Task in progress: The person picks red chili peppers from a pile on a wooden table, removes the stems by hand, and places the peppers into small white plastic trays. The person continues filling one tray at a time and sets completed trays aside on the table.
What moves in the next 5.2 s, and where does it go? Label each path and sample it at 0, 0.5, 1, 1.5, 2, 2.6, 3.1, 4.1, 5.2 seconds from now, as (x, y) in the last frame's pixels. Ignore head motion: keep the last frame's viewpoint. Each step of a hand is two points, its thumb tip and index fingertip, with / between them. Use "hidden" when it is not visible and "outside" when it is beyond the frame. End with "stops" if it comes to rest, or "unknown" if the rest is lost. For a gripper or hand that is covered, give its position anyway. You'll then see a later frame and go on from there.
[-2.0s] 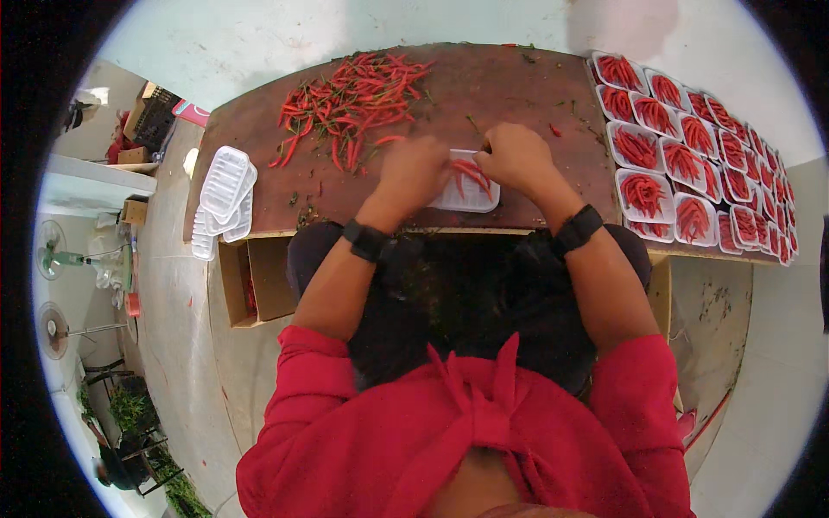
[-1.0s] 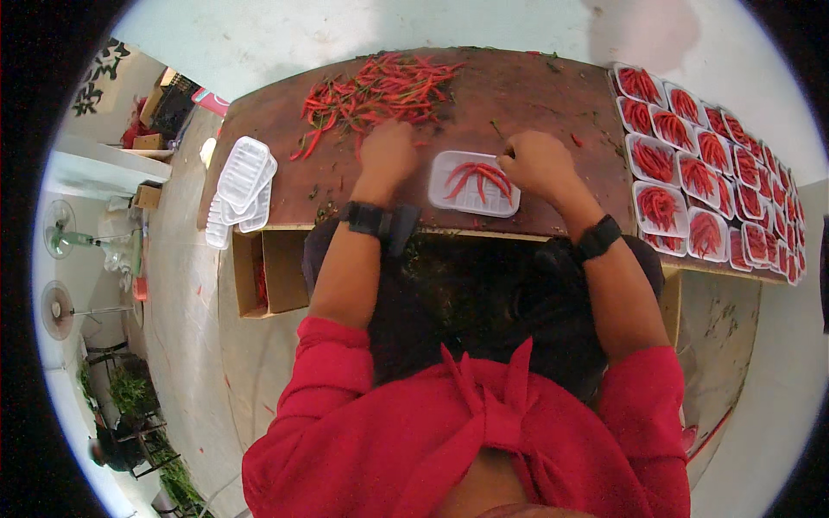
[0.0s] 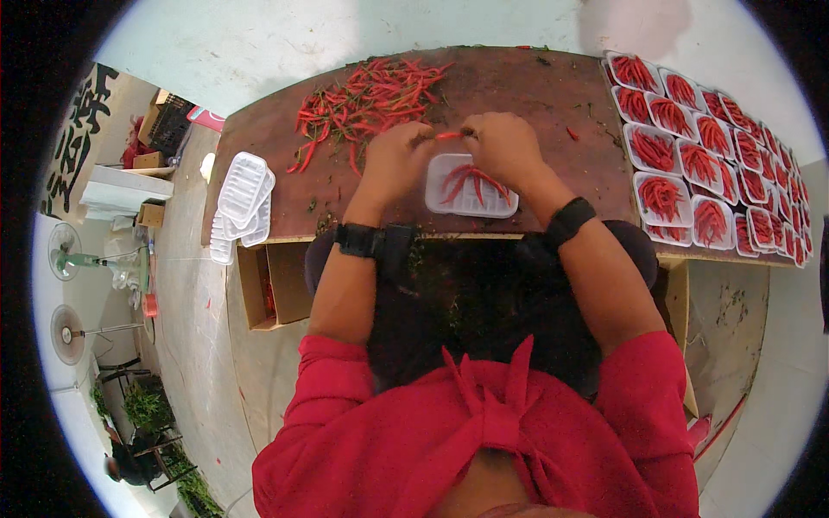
red chili pepper: (447, 135) (452, 138) (453, 125) (453, 137) (457, 156) (449, 163) (472, 169) stops
bunch of green chili stems: (466, 132) (468, 135) (474, 132) (466, 147) (479, 150) (495, 130) (508, 114) (495, 124) (490, 124)
left hand: (428, 143)/(427, 131) (436, 144)/(430, 139) (411, 126)/(402, 110) (450, 145)/(450, 137) (453, 163)/(440, 158) (441, 163)/(433, 163) (461, 177)/(448, 177) (467, 174)/(447, 176) (467, 176)/(456, 169)
right hand: (470, 141)/(468, 134) (473, 144)/(474, 142) (466, 142)/(471, 142) (461, 158)/(464, 162) (488, 165)/(485, 156) (478, 171)/(472, 167) (503, 127)/(514, 121) (496, 137)/(507, 134) (490, 146)/(502, 137)

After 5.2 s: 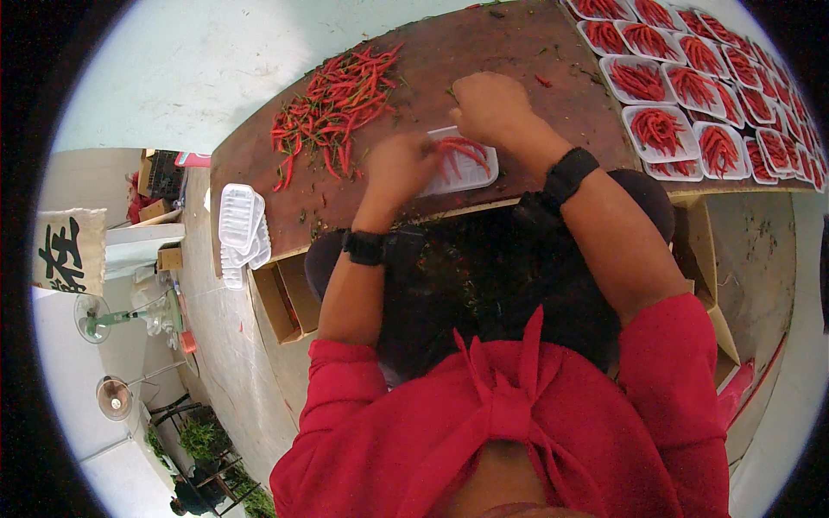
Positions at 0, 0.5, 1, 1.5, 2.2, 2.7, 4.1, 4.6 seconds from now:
red chili pepper: hidden hidden hidden hidden (412, 81) (419, 89) (429, 98) (444, 120)
bunch of green chili stems: (452, 93) (454, 94) (481, 70) (445, 98) (435, 75) (433, 88) (447, 87) (456, 109)
left hand: (442, 152)/(431, 147) (435, 150)/(430, 138) (347, 143)/(339, 145) (362, 149)/(350, 158) (413, 101)/(405, 92) (410, 91)/(408, 94) (425, 104)/(424, 97) (438, 122)/(440, 112)
right hand: (457, 115)/(468, 103) (460, 115)/(471, 108) (478, 75)/(486, 66) (444, 107)/(451, 99) (414, 83)/(418, 81) (427, 94)/(424, 89) (433, 103)/(436, 100) (455, 125)/(457, 116)

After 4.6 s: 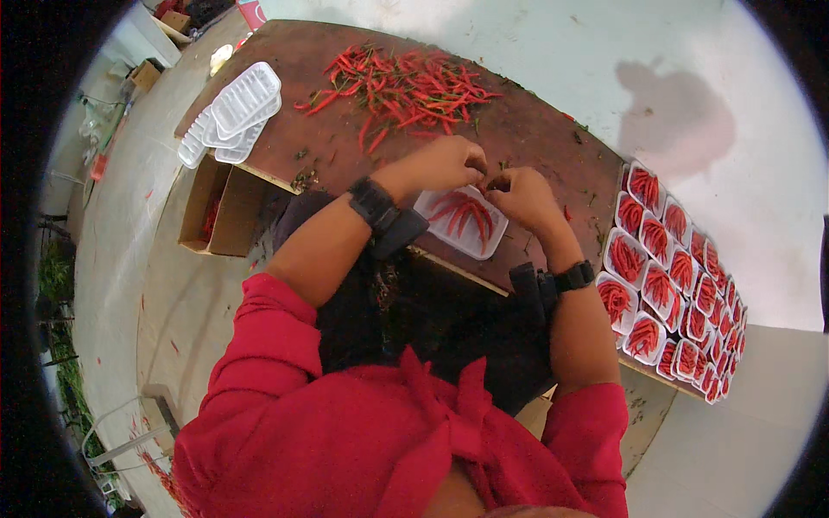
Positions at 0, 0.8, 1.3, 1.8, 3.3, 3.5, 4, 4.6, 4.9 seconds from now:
red chili pepper: (482, 181) (470, 194) (465, 195) (466, 198) hidden hidden hidden hidden hidden
red chili pepper: hidden hidden hidden hidden hidden (447, 129) (480, 153) stops
bunch of green chili stems: (499, 183) (493, 190) (500, 182) (502, 185) (508, 172) (504, 165) (511, 148) (512, 151) (509, 154)
left hand: (476, 178)/(482, 172) (464, 175)/(469, 168) (462, 179)/(468, 175) (461, 184)/(467, 179) (415, 124)/(406, 119) (439, 129)/(435, 120) (474, 161)/(478, 156) stops
right hand: (489, 194)/(493, 186) (487, 203)/(493, 197) (499, 195)/(501, 187) (502, 197)/(504, 192) (504, 182)/(508, 175) (492, 172)/(496, 166) (495, 150)/(497, 151) (498, 154)/(496, 155) (499, 155)/(495, 158)

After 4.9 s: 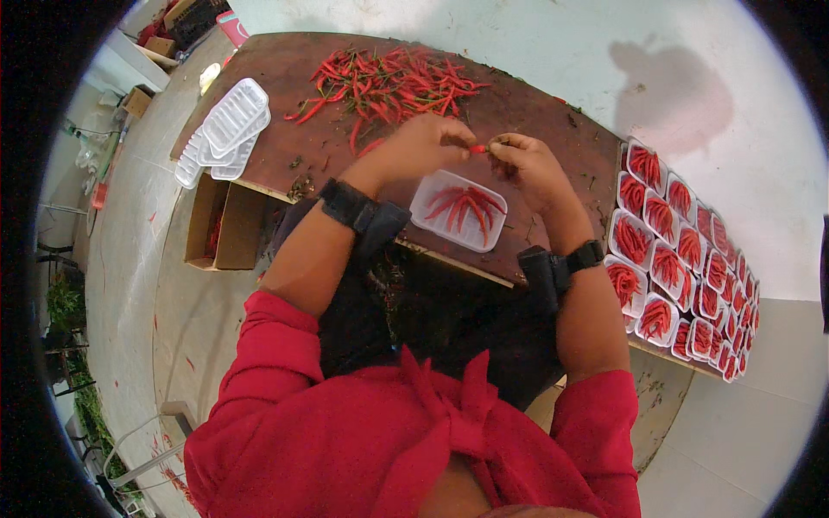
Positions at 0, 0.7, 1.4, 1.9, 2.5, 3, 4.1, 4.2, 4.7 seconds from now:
red chili pepper: (475, 149) (460, 178) (460, 186) (460, 188) (462, 191) (464, 192) hidden hidden hidden
red chili pepper: hidden hidden hidden hidden hidden hidden (447, 112) (465, 127) (501, 173)
bunch of green chili stems: (501, 144) (496, 173) (489, 176) (486, 177) (485, 177) (484, 177) (561, 173) (541, 178) (520, 180)
left hand: (466, 156)/(471, 150) (450, 178)/(448, 167) (443, 179)/(451, 171) (444, 181)/(452, 174) (452, 182)/(455, 173) (452, 184)/(457, 175) (440, 131)/(432, 120) (453, 146)/(448, 138) (487, 199)/(486, 188)
right hand: (491, 145)/(488, 149) (492, 187)/(498, 179) (486, 188)/(488, 183) (486, 192)/(487, 186) (485, 190)/(485, 183) (483, 191)/(484, 183) (546, 184)/(553, 178) (534, 185)/(538, 174) (501, 182)/(501, 175)

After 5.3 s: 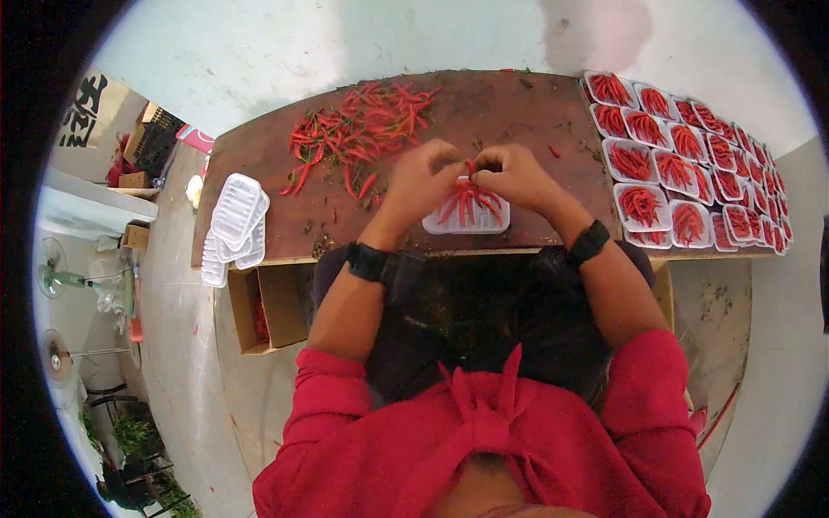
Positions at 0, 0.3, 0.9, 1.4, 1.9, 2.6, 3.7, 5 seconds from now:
red chili pepper: (469, 170) (466, 165) (466, 165) (462, 183) (461, 183) (473, 195) hidden hidden
right hand: (468, 181)/(469, 171) (471, 172)/(465, 164) (472, 167)/(472, 161) (468, 174)/(471, 164) (464, 171)/(466, 161) (469, 175)/(481, 174) (476, 176)/(479, 169) (485, 190)/(487, 185)

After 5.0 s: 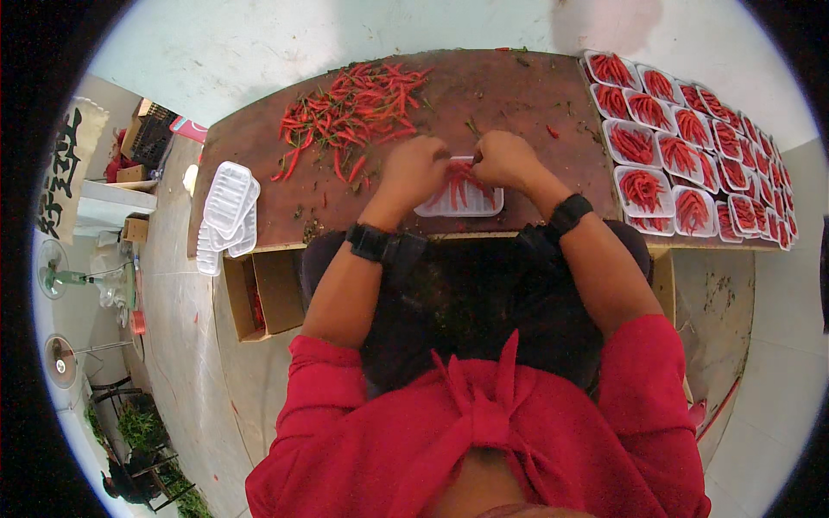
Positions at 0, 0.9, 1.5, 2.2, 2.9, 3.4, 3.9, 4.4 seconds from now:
left hand: (445, 161)/(441, 155) (449, 165)/(446, 158) (418, 145)/(414, 136) (369, 161)/(365, 157) (389, 160)/(383, 155) (350, 160)/(341, 161) (357, 163)/(350, 159) (364, 161)/(353, 157)

